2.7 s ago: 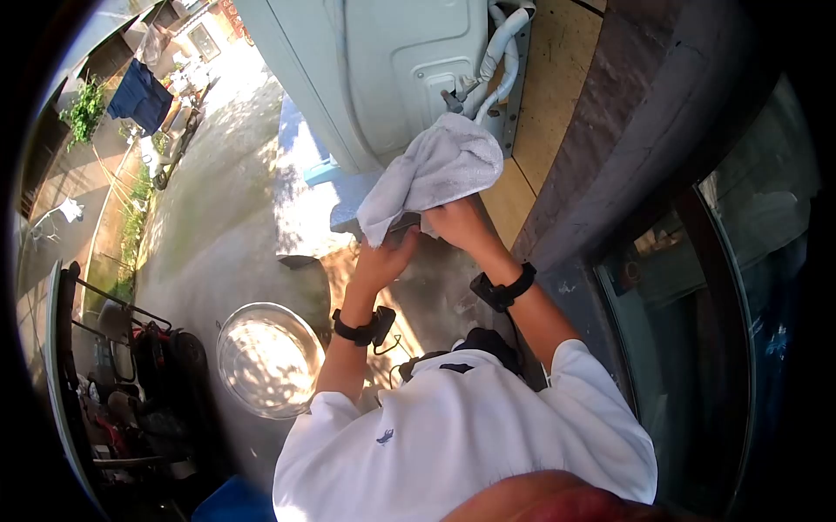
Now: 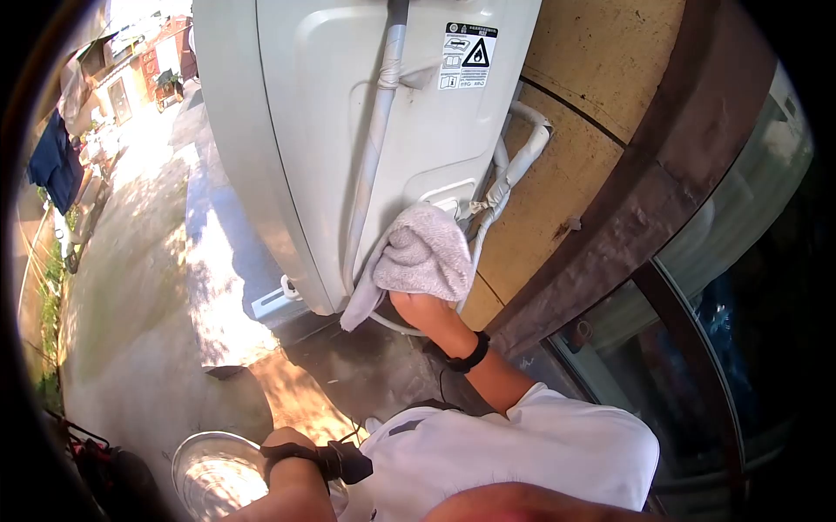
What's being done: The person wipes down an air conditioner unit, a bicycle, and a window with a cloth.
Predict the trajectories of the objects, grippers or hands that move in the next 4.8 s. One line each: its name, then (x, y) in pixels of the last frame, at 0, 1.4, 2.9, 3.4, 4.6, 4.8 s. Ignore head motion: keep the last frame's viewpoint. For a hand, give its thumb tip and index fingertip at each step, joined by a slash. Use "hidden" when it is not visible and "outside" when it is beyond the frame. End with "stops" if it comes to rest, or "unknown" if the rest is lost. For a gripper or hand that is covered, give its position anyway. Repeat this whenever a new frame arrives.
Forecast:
light grey cloth: hidden (311, 378) (359, 292) (381, 237) (306, 309) (294, 308)

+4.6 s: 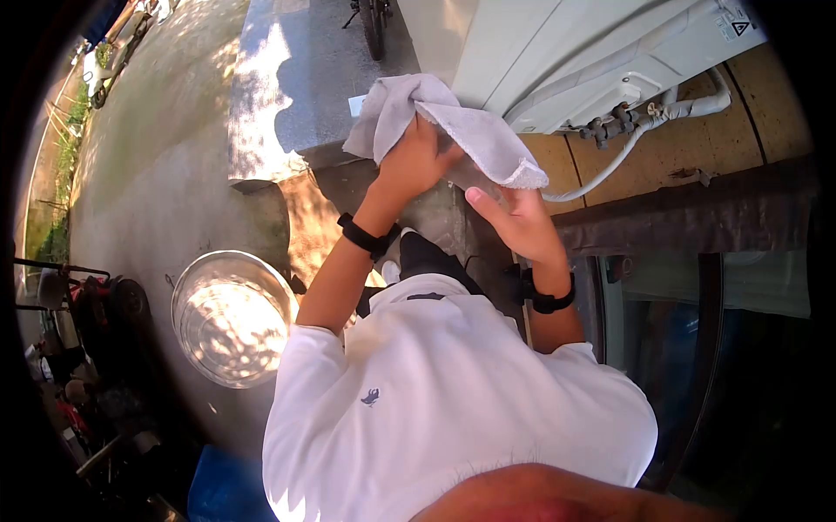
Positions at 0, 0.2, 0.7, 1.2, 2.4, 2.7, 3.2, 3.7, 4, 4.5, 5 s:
light grey cloth: (441, 120) (419, 115) (388, 88) (386, 78) (383, 76) (403, 113) (398, 113) outside outside outside outside
left hand: (458, 140)/(423, 96) (421, 137)/(402, 101) (378, 117)/(388, 102) (349, 91)/(364, 93) outside outside outside outside outside outside outside
right hand: (471, 196)/(477, 147) (425, 185)/(438, 134) (337, 112)/(360, 95) (368, 85)/(371, 77) (368, 86)/(378, 74) (376, 126)/(392, 114) (374, 121)/(384, 119) outside outside outside outside

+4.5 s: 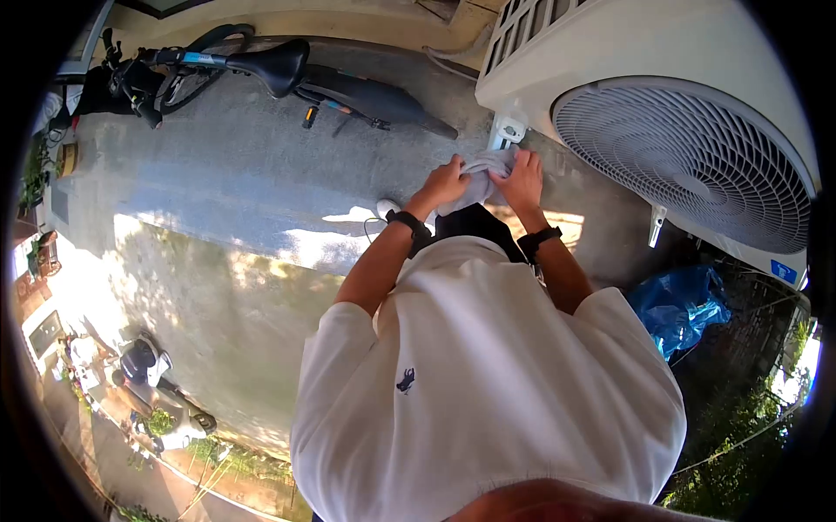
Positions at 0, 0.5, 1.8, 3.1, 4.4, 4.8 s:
light grey cloth: (481, 174) (492, 161) hidden hidden hidden hidden
left hand: (470, 176)/(461, 162) (484, 165)/(482, 146) outside (657, 36)/outside unknown

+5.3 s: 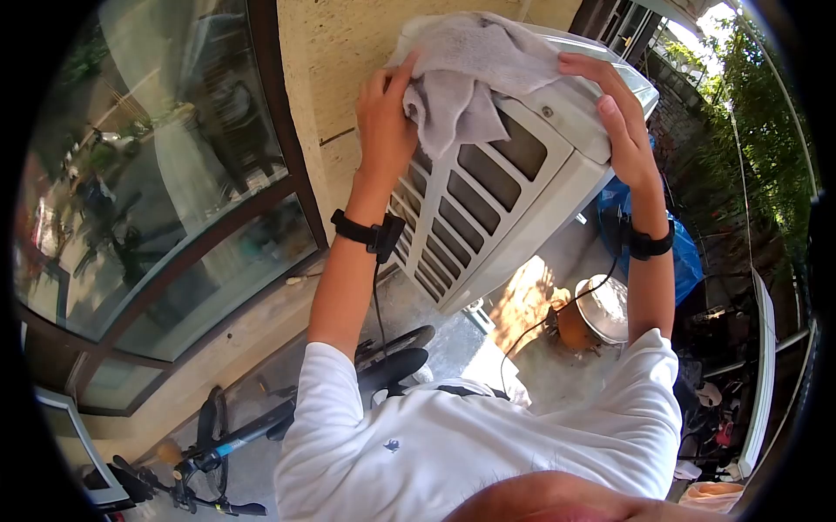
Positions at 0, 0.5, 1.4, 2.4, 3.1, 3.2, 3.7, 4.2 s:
light grey cloth: (468, 72) (476, 107) (273, 217) (401, 116) (424, 115) (431, 116) (403, 107) (424, 124)
left hand: (412, 105)/(421, 57) (456, 96)/(444, 56) (248, 196)/(250, 184) (408, 97)/(405, 67) (418, 85)/(410, 57) (433, 95)/(423, 61) (413, 78)/(405, 60) (425, 90)/(413, 75)
right hand: (607, 98)/(574, 68) (591, 100)/(567, 82) (597, 102)/(569, 90) (591, 108)/(577, 92) (589, 106)/(569, 86) (589, 106)/(570, 86) (594, 111)/(577, 92) (594, 107)/(571, 88)

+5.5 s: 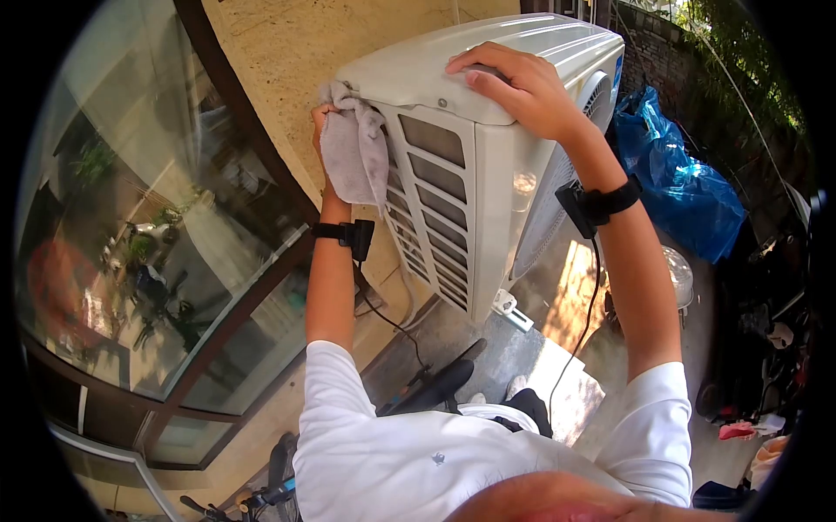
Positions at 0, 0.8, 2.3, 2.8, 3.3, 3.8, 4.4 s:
light grey cloth: (354, 146) (450, 124) (423, 37) (415, 37) (437, 37) (446, 36) (516, 23)
left hand: (333, 112)/(338, 111) (444, 134)/(424, 50) (379, 76)/(386, 61) stops
right hand: (475, 79)/(461, 70) (483, 171)/(441, 129) (425, 30)/(420, 38) (401, 38)/(393, 39) (418, 34)/(419, 36) (434, 33)/(433, 35) (518, 31)/(515, 30)

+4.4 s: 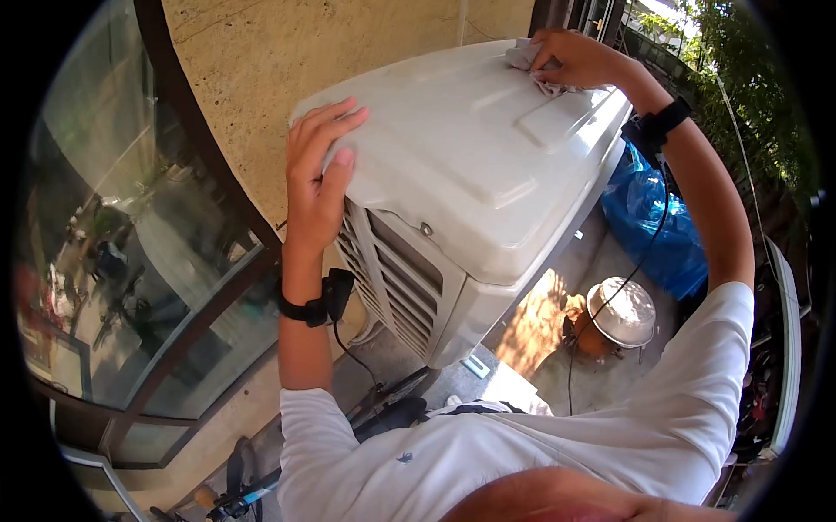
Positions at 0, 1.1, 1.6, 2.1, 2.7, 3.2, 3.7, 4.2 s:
light grey cloth: (538, 65) (468, 74) (472, 66) (577, 66) (535, 154) (609, 105) (555, 215) (614, 104)
right hand: (539, 76)/(535, 73) (490, 101)/(477, 101) (494, 81)/(496, 75) (572, 75)/(579, 45) (572, 171)/(538, 124) (619, 120)/(606, 88) (593, 257)/(559, 203) (631, 112)/(618, 93)

